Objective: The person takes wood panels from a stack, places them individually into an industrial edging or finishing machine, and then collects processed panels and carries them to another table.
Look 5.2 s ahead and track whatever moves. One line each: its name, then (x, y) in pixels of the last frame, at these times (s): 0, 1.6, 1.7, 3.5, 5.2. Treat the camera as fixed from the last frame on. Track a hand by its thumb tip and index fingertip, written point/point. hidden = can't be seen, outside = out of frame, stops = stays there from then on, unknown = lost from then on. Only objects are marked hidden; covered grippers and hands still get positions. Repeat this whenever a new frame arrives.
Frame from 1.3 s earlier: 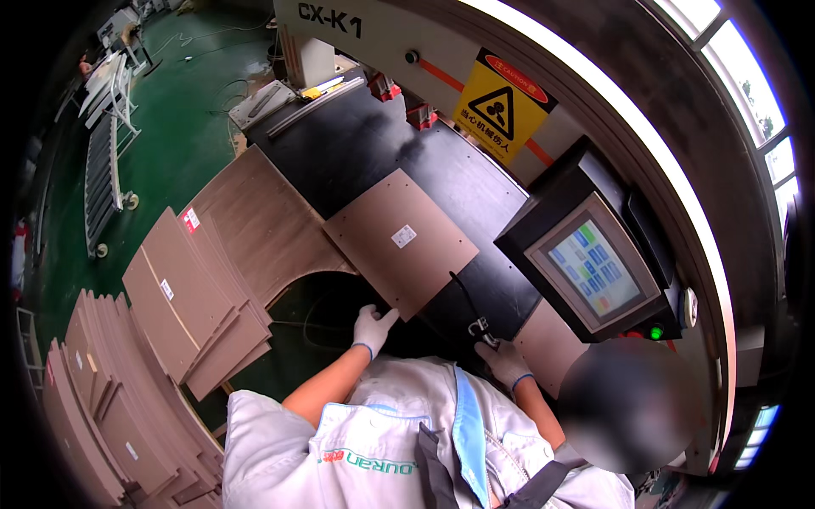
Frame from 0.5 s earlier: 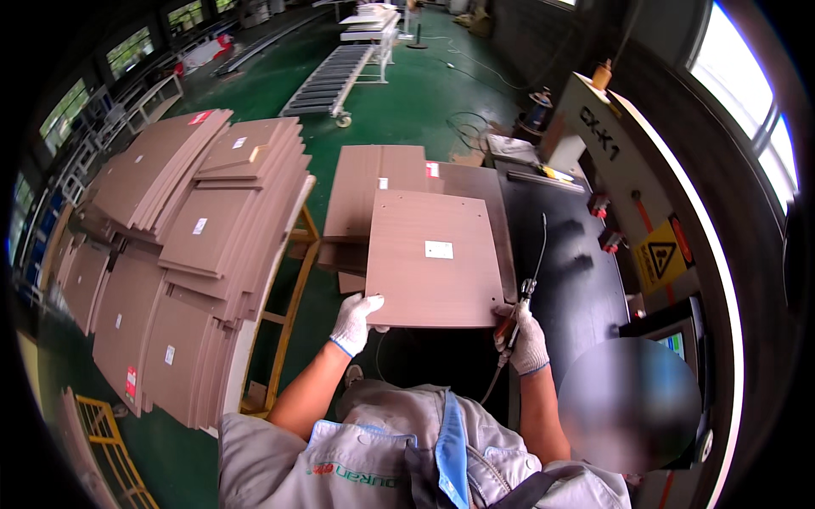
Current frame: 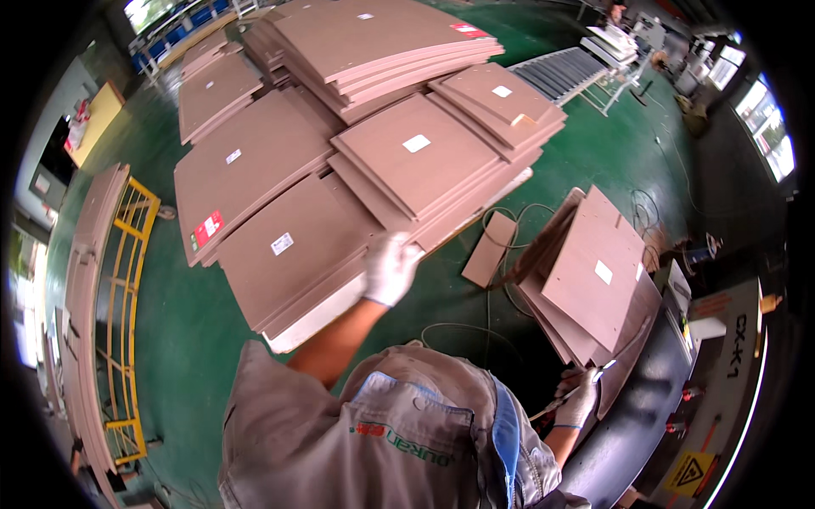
air blow gun with hose: (591, 378) (623, 355) (628, 354) (565, 483) outside
square drilled wood panel: (599, 270) (591, 283) (594, 282) (582, 201) (582, 201)
notched wood panel: (287, 244) (287, 244) (287, 244) (613, 328) (676, 424)
left hand: (413, 248)/(401, 234) (573, 335)/(568, 341) (570, 340)/(565, 346) (589, 372)/(593, 354) (715, 405)/(713, 406)
right hand: (598, 367)/(578, 370) (609, 346)/(609, 345) (615, 344)/(614, 344) (564, 480)/(548, 487) outside/(472, 503)

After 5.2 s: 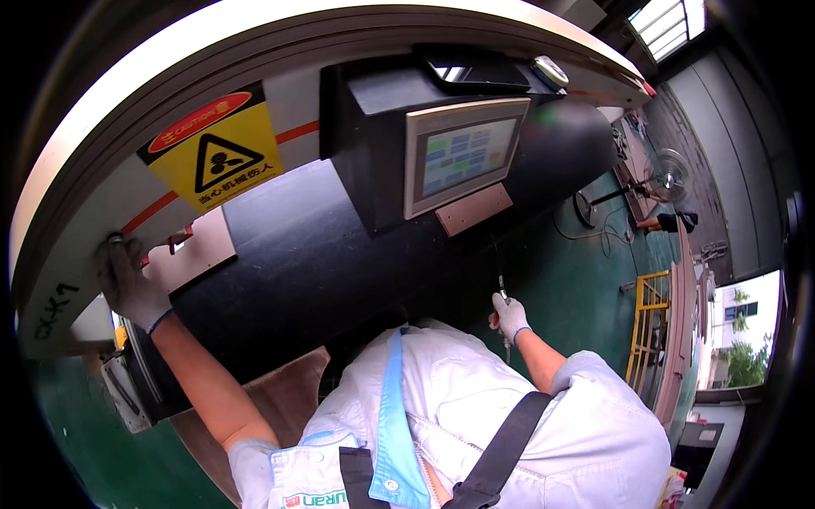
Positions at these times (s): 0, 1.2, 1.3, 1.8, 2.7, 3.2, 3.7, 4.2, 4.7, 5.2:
air blow gun with hose: (503, 295) (538, 269) (539, 272) (554, 290) (556, 307) (553, 304) (517, 284) (452, 304) (463, 275) (520, 205)
wood panel with red sticker: (474, 207) (499, 172) (503, 176) (533, 211) (469, 144) (472, 157) stops
left hand: (115, 248)/(115, 238) (459, 247)/(445, 225) (468, 251)/(453, 229) (499, 263)/(501, 231) (444, 178)/(426, 152) (456, 200)/(445, 178) (424, 308)/(402, 299) (450, 433)/(452, 435) (401, 397)/(395, 398) (439, 358)/(438, 364)
right hand: (499, 294)/(500, 310) (539, 276)/(541, 284) (540, 279)/(542, 287) (552, 295)/(552, 305) (554, 311)/(553, 321) (553, 314)/(553, 327) (525, 288)/(530, 282) (464, 314)/(464, 297) (468, 282)/(474, 278) (519, 209)/(524, 223)

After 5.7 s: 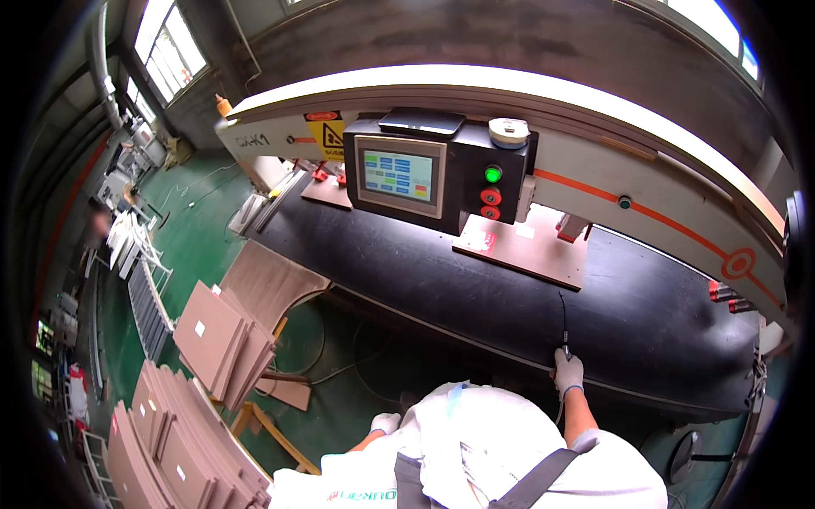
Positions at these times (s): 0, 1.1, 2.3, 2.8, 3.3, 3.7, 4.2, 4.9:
air blow gun with hose: (565, 349) (565, 347) (602, 296) (611, 296) (509, 315) (450, 319) (424, 300) (404, 319)
notched wood panel: (329, 191) (329, 191) (329, 191) (329, 191) (329, 191) (333, 185) (351, 253) (244, 324)
left hand: (403, 414)/(403, 420) (422, 412)/(418, 419) (409, 403)/(407, 408) (366, 346)/(364, 343) (362, 223)/(355, 211) (371, 219)/(355, 208) (381, 306)/(369, 299) (255, 348)/(258, 342)
right hand: (564, 349)/(562, 365) (565, 347)/(566, 358) (593, 297)/(592, 306) (602, 292)/(600, 304) (502, 325)/(502, 343) (440, 325)/(455, 343) (419, 306)/(439, 316) (409, 328)/(419, 333)

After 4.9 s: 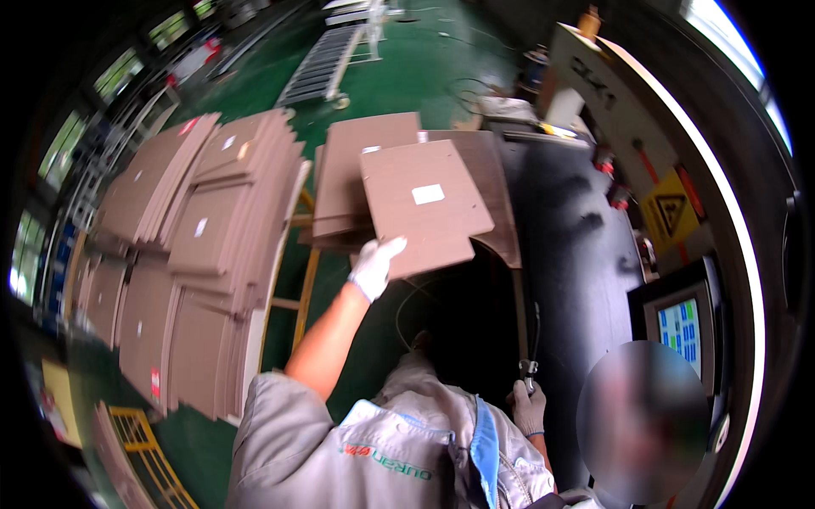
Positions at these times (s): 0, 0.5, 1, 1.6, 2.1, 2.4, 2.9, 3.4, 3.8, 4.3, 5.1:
air blow gun with hose: (528, 372) (454, 345) (343, 340) (261, 262) (389, 238) (462, 226) (441, 270) (330, 288) (322, 316) (358, 287) (426, 232)
notched wood panel: (425, 206) (380, 155) (380, 155) (380, 155) (380, 155) hidden hidden hidden hidden hidden hidden
grooved wood panel: (204, 356) (204, 356) (216, 361) (207, 307) (369, 221) (368, 164) (364, 159) (364, 159) (364, 159) (364, 159) hidden
wood panel with white label: hidden hidden hidden (201, 356) (201, 356) (201, 356) (201, 356) (213, 361) (181, 368) (326, 269) (354, 179)
left hand: (412, 241)/(418, 236) (256, 328)/(248, 328) (213, 404)/(220, 410) (212, 379)/(200, 367) (338, 270)/(346, 244) (353, 201)/(355, 185) (230, 373)/(214, 378) (228, 395)/(236, 399) (213, 405)/(209, 395) (271, 322)/(268, 302) (290, 232)/(289, 230)
right hand: (523, 383)/(522, 392) (450, 358)/(454, 368) (345, 355)/(359, 354) (266, 289)/(265, 297) (405, 220)/(391, 222) (454, 222)/(441, 231) (433, 265)/(433, 275) (323, 296)/(332, 300) (315, 323)/(327, 331) (352, 238)/(337, 245) (408, 222)/(408, 223)

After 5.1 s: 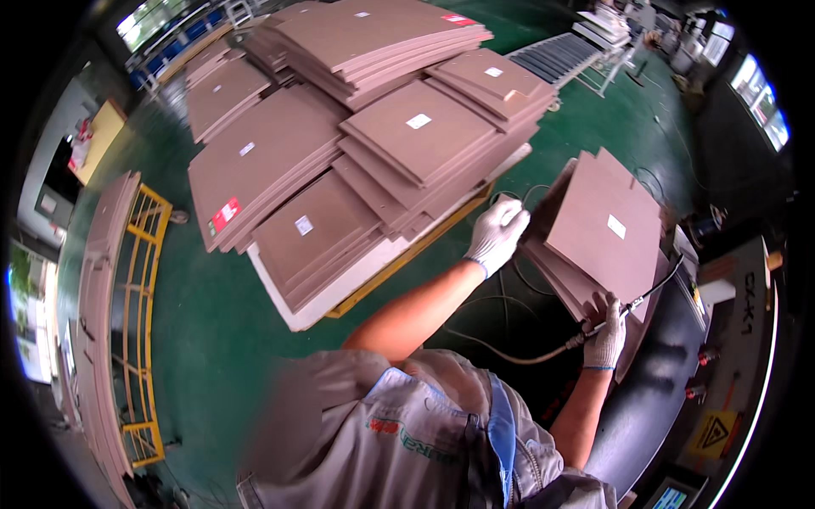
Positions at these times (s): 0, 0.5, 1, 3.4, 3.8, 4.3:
air blow gun with hose: (620, 314) (512, 328) (475, 337) (656, 305) (531, 319) (472, 364)
wood panel with white label: (609, 229) (591, 214) (591, 214) hidden hidden hidden
small wood panel with white label: (309, 229) (309, 229) (301, 238) (617, 210) stops
notched wood panel: hidden hidden hidden (299, 237) (305, 243) (318, 266)
left hand: (517, 215)/(511, 209) (306, 274)/(283, 272) (304, 285)/(310, 289) (470, 260)/(471, 258) (302, 286)/(280, 293) (350, 318)/(356, 320)
right hand: (618, 299)/(609, 293) (500, 326)/(500, 330) (468, 345)/(470, 351) (643, 292)/(637, 299) (515, 316)/(513, 323) (469, 378)/(487, 377)

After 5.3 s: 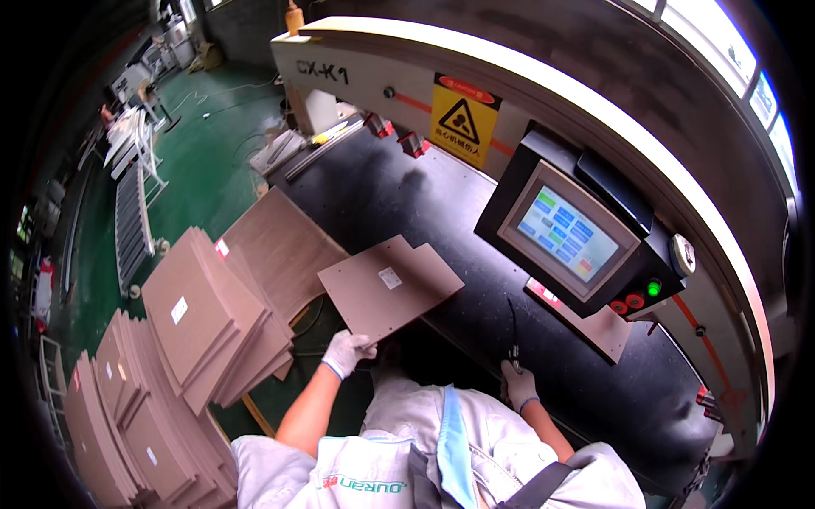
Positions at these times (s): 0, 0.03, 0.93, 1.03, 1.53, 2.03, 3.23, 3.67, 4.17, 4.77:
air blow gun with hose: (513, 356) (516, 358) (469, 355) (473, 356) (523, 371) (596, 395) (542, 403) (359, 358) (311, 312) (382, 432)
wood panel with red sticker: (586, 321) (586, 321) (586, 321) (586, 321) (586, 321) (586, 321) (480, 360) (242, 351) (190, 335) (190, 335)
notched wood panel: (388, 285) (391, 274) (389, 161) stops
left hand: (366, 337)/(372, 335) (362, 322)/(368, 321) (428, 197)/(419, 177) (429, 196)/(419, 177) (376, 111)/(381, 105) (399, 147)/(403, 146) (449, 404)/(448, 399) (235, 406)/(240, 400) outside outside
right hand: (507, 364)/(509, 378) (508, 366)/(509, 380) (458, 352)/(463, 365) (462, 354)/(466, 366) (514, 371)/(518, 383) (588, 398)/(590, 408) (536, 419)/(536, 426) (342, 381)/(345, 374) (298, 308)/(308, 316) (380, 442)/(381, 430)

